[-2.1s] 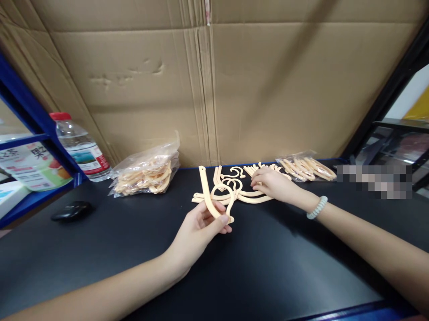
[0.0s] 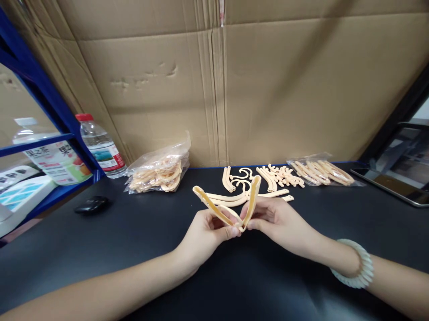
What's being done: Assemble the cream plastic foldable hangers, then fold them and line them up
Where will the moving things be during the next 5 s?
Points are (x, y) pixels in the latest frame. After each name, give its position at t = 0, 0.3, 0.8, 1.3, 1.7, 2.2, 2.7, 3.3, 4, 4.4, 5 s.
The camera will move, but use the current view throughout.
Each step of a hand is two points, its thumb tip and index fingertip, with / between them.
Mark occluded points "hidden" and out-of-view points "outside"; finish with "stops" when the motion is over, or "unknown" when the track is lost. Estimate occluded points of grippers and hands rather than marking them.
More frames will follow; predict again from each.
cream hanger arm with hook: (216, 209) (216, 209) (213, 203) (225, 203) (230, 207) (230, 206) (229, 206) (228, 205) (229, 205) (224, 203) (224, 203)
cream plastic hanger arm: (252, 203) (248, 202) (262, 200) (273, 202) (268, 206) (268, 206) (268, 204) (268, 204) (270, 203) (274, 200) (274, 200)
left hand: (246, 231)/(240, 229) (245, 227)/(237, 222) (236, 211)/(232, 208) (218, 204)/(216, 200) (215, 207)/(218, 207) (215, 206)/(221, 202) (216, 203)/(223, 201) (214, 204)/(219, 202) (214, 203)/(218, 202) (212, 183)/(214, 180) (220, 171)/(217, 168)
right hand: (244, 225)/(243, 223) (241, 226)/(242, 222) (252, 207)/(256, 201) (287, 201)/(290, 196) (283, 204)/(285, 202) (282, 203)/(281, 201) (281, 201)/(270, 194) (285, 196)/(280, 193) (286, 190)/(286, 192) (269, 172)/(265, 174) (237, 170)/(237, 169)

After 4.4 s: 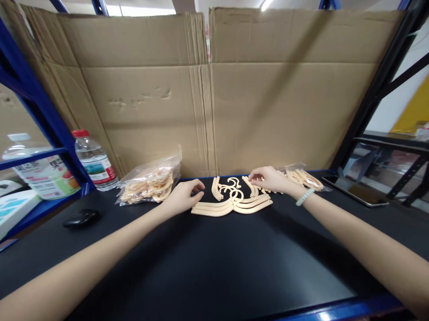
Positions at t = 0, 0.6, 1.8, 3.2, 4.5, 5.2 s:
cream plastic hanger arm: (214, 190) (210, 188) (208, 206) (209, 215) (210, 218) (209, 208)
cream plastic hanger hook: (227, 187) (227, 184) (243, 191) (239, 197) (237, 198) (236, 199)
left hand: (202, 193)/(205, 191) (211, 182)/(208, 179) (217, 205)/(213, 210) (233, 223)/(230, 221) (232, 223)/(229, 222) (233, 221)/(224, 219)
right hand: (253, 182)/(250, 184) (226, 181)/(227, 180) (246, 195)/(245, 198) (234, 213)/(235, 215) (235, 217)/(237, 219) (232, 216)/(236, 223)

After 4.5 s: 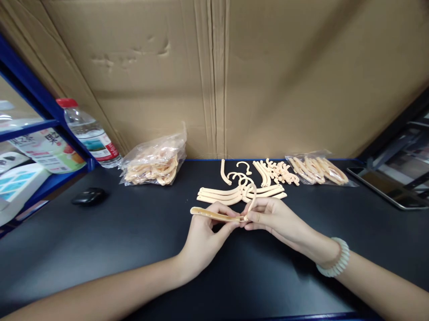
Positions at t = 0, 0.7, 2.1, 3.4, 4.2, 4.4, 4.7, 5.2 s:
cream plastic hanger arm: (217, 216) (216, 206) (211, 203) (209, 207) (213, 206) (211, 205) (208, 204) (220, 207)
cream plastic hanger hook: (252, 201) (251, 202) (233, 195) (234, 204) (243, 203) (241, 202) (237, 193) (244, 187)
cream plastic hanger arm: (262, 174) (262, 174) (264, 171) (256, 192) (256, 198) (255, 197) (263, 202) (266, 207)
left hand: (240, 221)/(237, 219) (243, 220)/(232, 215) (242, 215)/(239, 214) (242, 221)/(236, 218) (244, 224)/(238, 222) (242, 220)/(238, 218) (236, 213)/(232, 211) (214, 205)/(212, 201)
right hand: (245, 216)/(246, 216) (241, 215)/(245, 221) (262, 174)/(259, 179) (244, 218)/(242, 204) (241, 225)/(242, 216) (239, 222)/(240, 214) (244, 216)/(248, 210) (275, 206)/(279, 202)

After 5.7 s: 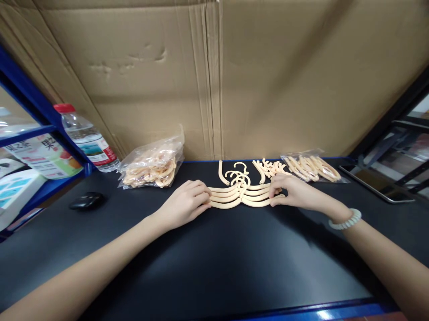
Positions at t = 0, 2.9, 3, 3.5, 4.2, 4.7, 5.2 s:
cream plastic hanger arm: (221, 175) (221, 175) (221, 175) (217, 173) (221, 187) (216, 200) (214, 204)
cream plastic hanger hook: (241, 167) (241, 167) (241, 167) (241, 165) (259, 171) (256, 197) (251, 203)
left hand: (211, 204)/(210, 204) (202, 181)/(205, 179) (208, 178)/(210, 176) (218, 168)/(214, 165) (222, 183)/(219, 183) (228, 210)/(217, 198) (231, 212)/(224, 208)
right hand: (268, 202)/(272, 202) (295, 174)/(287, 172) (272, 168)/(272, 173) (240, 166)/(244, 166) (256, 175)/(262, 182) (251, 203)/(251, 203) (245, 211)/(246, 209)

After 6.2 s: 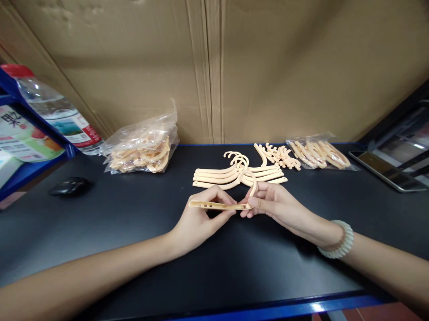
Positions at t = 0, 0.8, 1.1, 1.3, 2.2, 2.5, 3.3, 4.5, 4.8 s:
cream plastic hanger arm: (219, 206) (216, 194) (212, 192) (211, 191) (212, 192) (210, 191) (204, 197) (207, 194) (207, 193)
cream plastic hanger hook: (252, 192) (250, 187) (243, 181) (241, 178) (242, 178) (241, 178) (234, 191) (236, 188) (236, 184)
cream plastic hanger arm: (263, 157) (263, 157) (263, 157) (263, 157) (264, 155) (276, 141) (259, 187) (252, 181) (253, 180)
left hand: (237, 209)/(231, 210) (243, 210)/(231, 196) (246, 210)/(242, 205) (245, 206)/(240, 202) (244, 206)/(239, 201) (244, 206)/(238, 200) (244, 209)/(238, 204) (244, 213)/(238, 208) (244, 211)/(237, 205)
right hand: (246, 200)/(250, 202) (242, 202)/(246, 204) (257, 181)/(251, 176) (271, 157)/(262, 158) (266, 163)/(259, 169) (275, 148)/(267, 145) (252, 195)/(251, 189) (242, 211)/(247, 209) (240, 209)/(250, 208)

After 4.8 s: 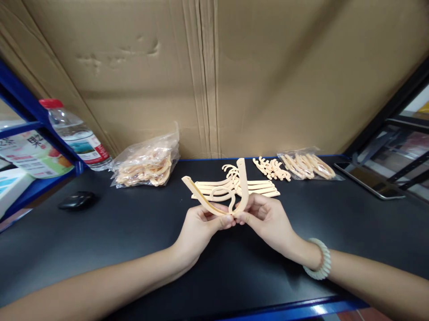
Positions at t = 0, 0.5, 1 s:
cream plastic hanger arm: (205, 202) (204, 197) (218, 207)
cream plastic hanger hook: (230, 194) (227, 182) (243, 187)
cream plastic hanger arm: (245, 190) (262, 195) (258, 203)
left hand: (237, 218)/(231, 213) (217, 201)/(213, 197) (207, 206)/(208, 208)
right hand: (234, 216)/(243, 216) (264, 197)/(266, 193) (264, 203)/(269, 201)

